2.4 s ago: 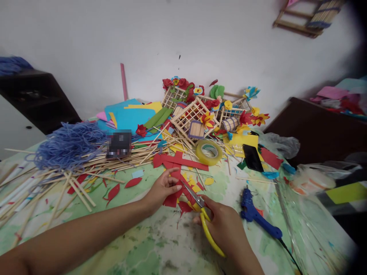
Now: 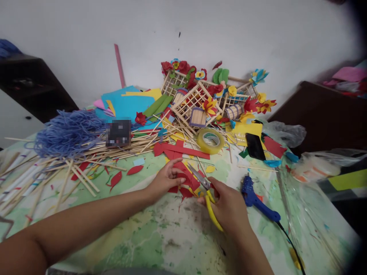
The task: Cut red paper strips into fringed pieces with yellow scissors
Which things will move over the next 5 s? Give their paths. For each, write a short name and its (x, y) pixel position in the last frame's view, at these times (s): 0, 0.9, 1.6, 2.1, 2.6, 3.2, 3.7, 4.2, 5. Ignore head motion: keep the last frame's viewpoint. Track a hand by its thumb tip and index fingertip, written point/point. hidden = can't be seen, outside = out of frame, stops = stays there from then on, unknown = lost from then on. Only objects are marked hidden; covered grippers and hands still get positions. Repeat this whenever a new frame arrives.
scissors with yellow and red handles: (207, 190) (202, 196) (202, 196) (203, 197) (203, 195) (203, 195) (202, 195) (205, 190) (202, 194)
left hand: (186, 179)/(182, 160) (184, 179)/(182, 159) (184, 178)/(181, 159) (184, 176)/(181, 157) stops
right hand: (206, 195)/(207, 178) (200, 201)/(200, 181) (200, 201)/(200, 183) (199, 200)/(199, 187) (200, 199)/(200, 187) (197, 201)/(200, 186) (198, 201)/(199, 188) (202, 194)/(206, 181) (200, 199)/(200, 184)

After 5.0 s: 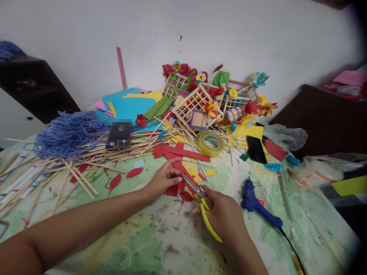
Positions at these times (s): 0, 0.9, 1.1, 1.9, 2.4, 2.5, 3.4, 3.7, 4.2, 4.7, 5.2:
scissors with yellow and red handles: (202, 199) (202, 199) (202, 198) (195, 195) (196, 194) (200, 193) (203, 199) stops
small red paper leaf: (182, 175) (181, 174) (182, 174) (186, 185) (185, 181) (186, 180) (181, 178) (181, 178) (182, 178) (183, 178) (180, 172)
left hand: (183, 178)/(180, 159) (183, 178)/(180, 159) (183, 177)/(180, 159) (189, 198)/(190, 170) (188, 186)/(186, 165) (187, 184)/(184, 164) (185, 184)/(182, 162) (185, 184)/(182, 162) (185, 183)/(182, 161) (185, 182)/(181, 161) (183, 178)/(180, 160)
right hand: (200, 204)/(200, 187) (196, 204)/(200, 188) (195, 205)/(200, 187) (190, 194)/(190, 177) (193, 196)/(192, 180) (198, 198)/(198, 181) (198, 207)/(200, 185) (197, 207)/(200, 186) (199, 206)/(200, 188) stops

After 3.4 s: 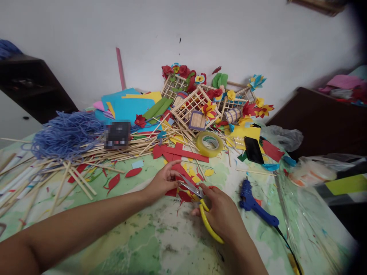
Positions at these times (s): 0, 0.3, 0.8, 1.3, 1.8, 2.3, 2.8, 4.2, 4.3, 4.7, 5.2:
scissors with yellow and red handles: (202, 199) (202, 200) (202, 200) (203, 201) (204, 200) (203, 199) (203, 198) (209, 193) stops
small red paper leaf: (180, 178) (180, 178) (181, 178) (181, 178) (179, 173) (180, 176) (181, 177) (151, 175) stops
left hand: (184, 184)/(181, 162) (184, 184)/(181, 163) (184, 183)/(181, 162) (184, 182)/(180, 162) (182, 178)/(179, 160) (183, 180)/(181, 160) (183, 180)/(180, 161) (134, 150)/(137, 141) (120, 142)/(122, 132) (108, 142)/(111, 130) (108, 140)/(102, 126)
right hand: (197, 207)/(199, 186) (196, 207)/(199, 186) (197, 206)/(198, 188) (198, 206)/(200, 188) (199, 205)/(201, 188) (197, 206)/(199, 191) (198, 203)/(199, 187) (209, 194)/(213, 185) stops

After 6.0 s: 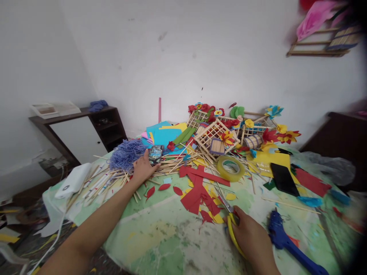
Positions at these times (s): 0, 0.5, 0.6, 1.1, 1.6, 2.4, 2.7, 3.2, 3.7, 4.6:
scissors with yellow and red handles: (231, 214) (231, 213) (235, 212) (238, 206) stops
left hand: (159, 163)/(147, 149) (164, 165)/(161, 154) (177, 174)/(177, 167) (197, 205)/(198, 188) (196, 198)/(199, 185) (200, 210)/(200, 211) (182, 186)/(186, 188) (178, 183)/(181, 180) (183, 187)/(184, 172) (195, 204)/(194, 191)
right hand: (231, 217)/(233, 209) (230, 217)/(235, 208) (234, 215)/(240, 205) (241, 217)/(245, 205) (206, 221)/(207, 217) (214, 217)/(212, 222) (218, 215)/(216, 212) (202, 224)/(203, 209) (201, 225)/(201, 212) (208, 220)/(204, 215)

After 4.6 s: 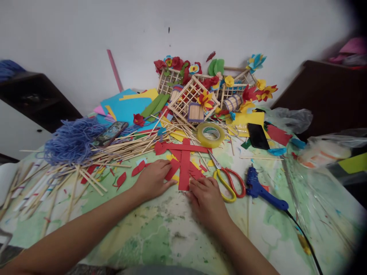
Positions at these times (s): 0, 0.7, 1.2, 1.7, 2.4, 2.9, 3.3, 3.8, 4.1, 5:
short wide red paper strip: (173, 169) (179, 174) (185, 178) (190, 193) (187, 191) (189, 192) (188, 194) (189, 198) (188, 188) (191, 192)
left hand: (175, 179)/(173, 166) (173, 174)/(177, 166) (186, 173)/(187, 174) (194, 190)/(196, 184) (184, 184)/(190, 178) (192, 188)/(193, 180) (189, 185)/(193, 181) (190, 188)/(193, 181) (185, 180)/(189, 175) (191, 186)/(193, 184)
right hand: (190, 192)/(186, 188) (192, 193)/(188, 192) (195, 188)/(196, 180) (197, 186)/(195, 187) (199, 189)/(191, 189) (199, 188)/(193, 182) (195, 188)/(194, 188) (194, 189)/(193, 188) (197, 186)/(198, 186) (195, 190)/(196, 196)

